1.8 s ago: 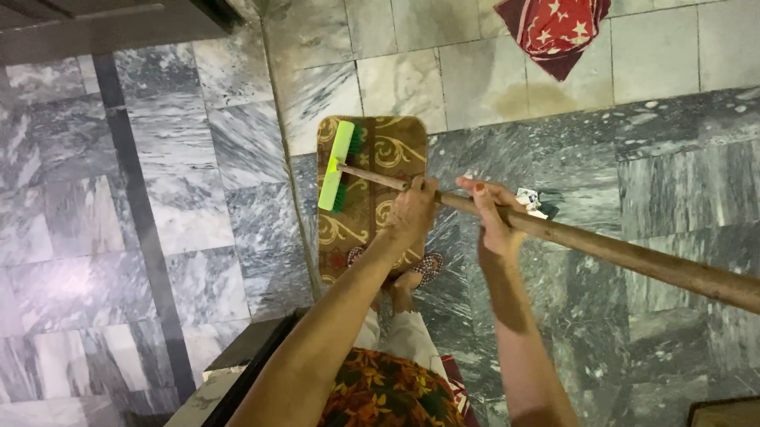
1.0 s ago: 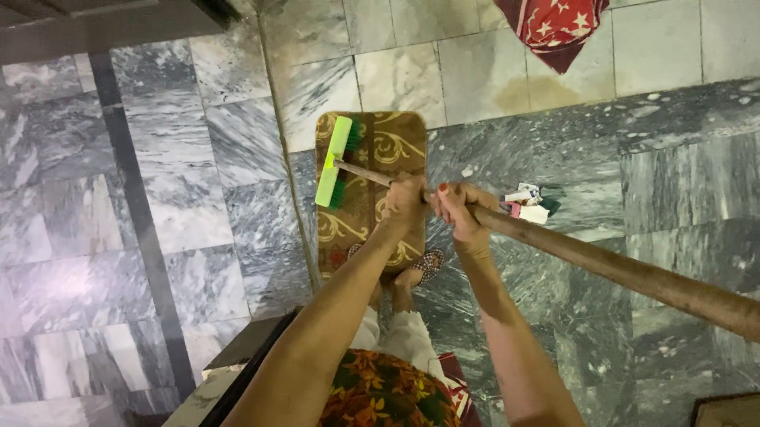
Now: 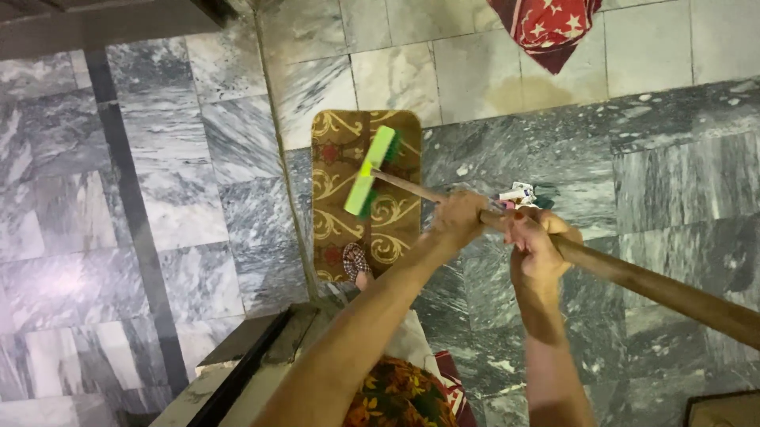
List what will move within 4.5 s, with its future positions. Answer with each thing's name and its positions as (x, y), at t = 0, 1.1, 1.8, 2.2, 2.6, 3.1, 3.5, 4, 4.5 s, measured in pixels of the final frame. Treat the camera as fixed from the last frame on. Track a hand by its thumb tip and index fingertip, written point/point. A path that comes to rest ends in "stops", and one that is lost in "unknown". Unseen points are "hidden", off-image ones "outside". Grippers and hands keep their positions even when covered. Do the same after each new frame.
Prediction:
green broom with wooden handle: (487, 218) (510, 213) (478, 197) (454, 194) (516, 206) (582, 234) (476, 221) (476, 220) (575, 234)
left hand: (486, 220)/(482, 216) (506, 215)/(505, 209) (461, 193)/(465, 186) (448, 198)/(443, 191) (497, 205)/(499, 198) (566, 230)/(567, 230) (462, 217)/(459, 218) (475, 228)/(470, 220) (578, 228)/(559, 230)
right hand: (524, 221)/(531, 246) (544, 219)/(541, 232) (515, 200)/(507, 209) (477, 193)/(478, 212) (547, 208)/(543, 226) (631, 243)/(630, 275) (504, 235)/(507, 243) (503, 228)/(492, 223) (615, 243)/(618, 266)

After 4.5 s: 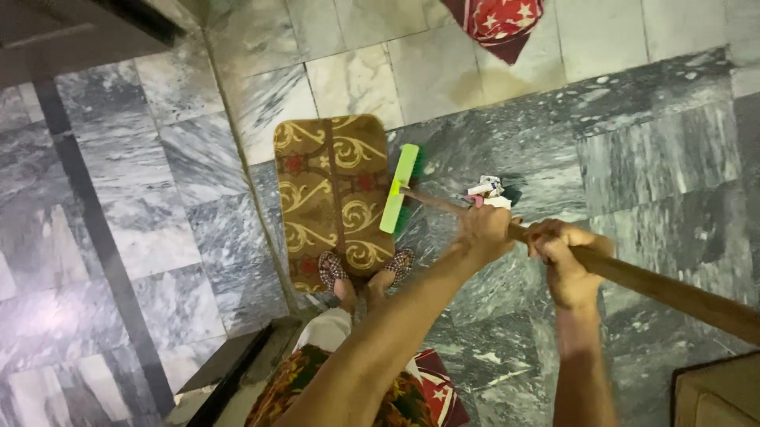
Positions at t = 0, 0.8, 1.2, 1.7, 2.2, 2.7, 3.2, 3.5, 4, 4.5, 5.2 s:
green broom with wooden handle: (515, 232) (457, 225) (469, 235) (506, 207) (565, 183) (569, 116) (555, 167) (527, 259) (434, 367) (404, 322) (368, 287)
left hand: (524, 223)/(507, 227) (433, 256)/(453, 220) (436, 257)/(449, 200) (547, 250)/(520, 235) (599, 240)/(617, 233) outside/(654, 116) (717, 146)/(607, 155) (669, 291)/(589, 268) outside/(465, 417) (467, 418)/(438, 375) (414, 358)/(399, 314)
right hand: (544, 242)/(550, 264) (469, 229)/(466, 233) (440, 214)/(445, 216) (504, 177)/(480, 159) (478, 216)/(507, 182) (499, 175)/(519, 189) (487, 201)/(502, 212) (466, 257)/(465, 275) (410, 332)/(390, 341) (372, 297)/(354, 306) (326, 261)/(315, 274)

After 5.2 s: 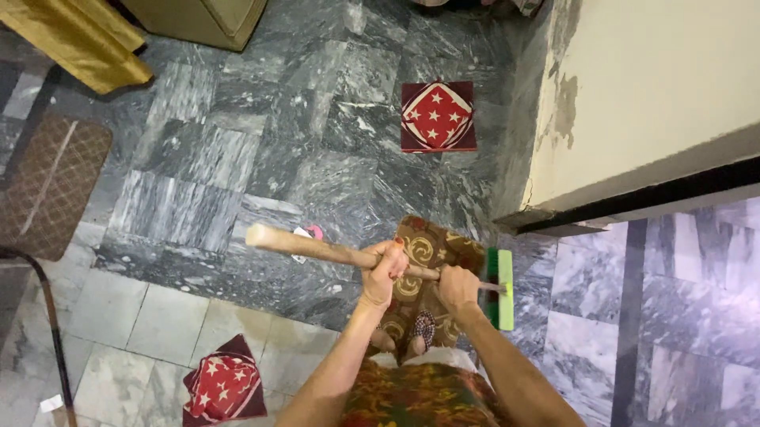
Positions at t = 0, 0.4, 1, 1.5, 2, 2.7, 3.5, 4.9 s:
green broom with wooden handle: (410, 269) (438, 265) (452, 268) (433, 271) (422, 258) (372, 248) (311, 229) (335, 237)
left hand: (396, 244)/(392, 268) (427, 242)/(422, 258) (447, 243)/(441, 261) (427, 251)/(424, 266) (415, 231)/(412, 246) (345, 216)/(342, 233) (262, 196)/(263, 212) (303, 213)/(298, 226)
right hand: (434, 285)/(445, 280) (454, 279)/(467, 273) (467, 281)/(476, 271) (451, 281)/(461, 268) (449, 273)/(461, 263) (402, 261)/(415, 251) (343, 240)/(352, 237) (357, 249)/(366, 246)

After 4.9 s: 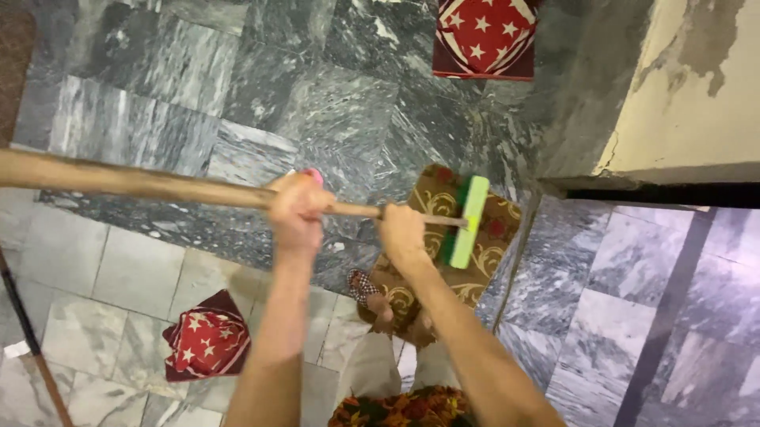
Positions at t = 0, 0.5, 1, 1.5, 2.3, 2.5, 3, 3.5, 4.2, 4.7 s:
green broom with wooden handle: (350, 210) (360, 208) (275, 189) (371, 216) (275, 190) (267, 202) (396, 233) (305, 219) (409, 226) (425, 211)
left hand: (303, 180)/(296, 203) (327, 177)/(323, 194) (208, 142)/(205, 183) (328, 191)/(322, 209) (213, 150)/(215, 171) (187, 166)/(187, 201) (372, 212)/(368, 233) (254, 195)/(248, 230) (378, 212)/(372, 228) (410, 185)/(400, 206)
right hand: (377, 220)/(388, 217) (387, 218)/(396, 221) (299, 195)/(310, 188) (408, 222)/(410, 224) (303, 194)/(308, 186) (304, 206)/(310, 204) (420, 237)/(426, 238) (329, 223)/(339, 220) (433, 232)/(440, 231) (448, 215)/(453, 215)

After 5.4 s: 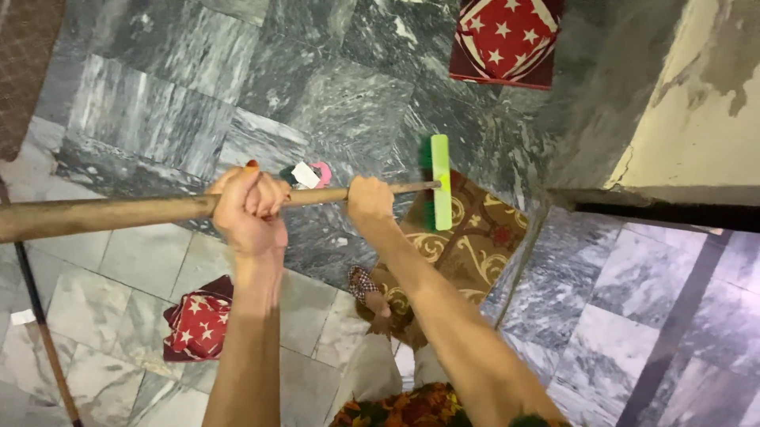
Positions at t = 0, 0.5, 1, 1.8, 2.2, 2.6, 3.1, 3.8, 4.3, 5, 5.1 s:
green broom with wooden handle: (315, 196) (428, 211) (334, 177) (384, 247) (399, 282) (452, 315) (473, 354) outside (309, 392) (344, 387) (353, 384)
brown mat with gold swirls: (445, 257) (445, 257) (445, 257) (445, 257) (445, 257) (445, 257) (445, 257) (445, 257) (445, 257) (451, 339) (458, 338)
left hand: (250, 171)/(247, 208) (406, 192)/(398, 212) (279, 149)/(273, 178) (363, 239)/(356, 259) (366, 273)/(363, 303) (479, 351)/(451, 392) (528, 422)/outside outside outside outside outside
right hand: (354, 196)/(357, 195) (449, 216)/(461, 209) (371, 178)/(373, 179) (387, 251)/(400, 243) (408, 281)/(423, 260) (448, 295)/(460, 282) (457, 315)/(471, 310) (374, 372)/(387, 361) (360, 344)/(368, 333) (387, 346)/(394, 335) (394, 341)/(402, 332)

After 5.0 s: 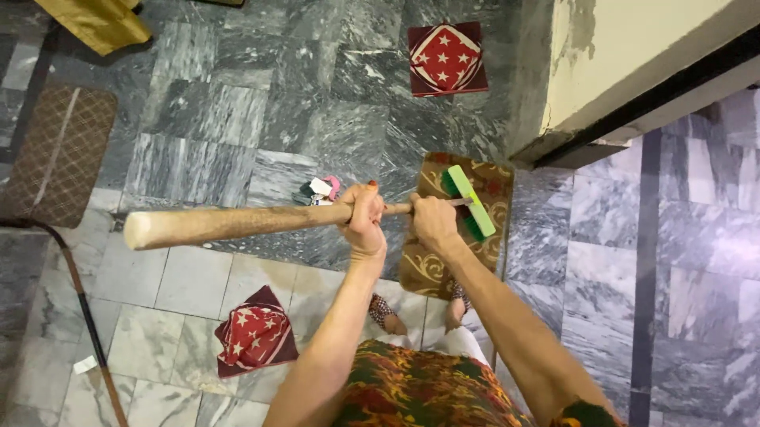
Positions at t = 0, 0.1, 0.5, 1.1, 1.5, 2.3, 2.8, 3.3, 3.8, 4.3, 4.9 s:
green broom with wooden handle: (389, 210) (394, 208) (428, 197) (479, 188) (459, 192) (430, 198) (443, 189) (474, 172) (483, 167) (462, 181) (364, 180)
left hand: (369, 186)/(365, 213) (375, 186)/(369, 212) (420, 170)/(414, 196) (477, 160)/(476, 182) (458, 162)/(453, 185) (427, 165)/(418, 191) (438, 157)/(430, 181) (483, 137)/(475, 159) (489, 123)/(485, 150) (452, 140)/(452, 160) (335, 139)/(337, 163)
right hand: (411, 214)/(414, 206) (414, 212)/(418, 205) (437, 203)/(442, 198) (478, 201)/(482, 193) (462, 203)/(470, 194) (439, 210)/(446, 201) (453, 199)/(459, 190) (477, 191)/(483, 176) (481, 188)/(485, 181) (476, 199)/(487, 194) (386, 192)/(390, 192)

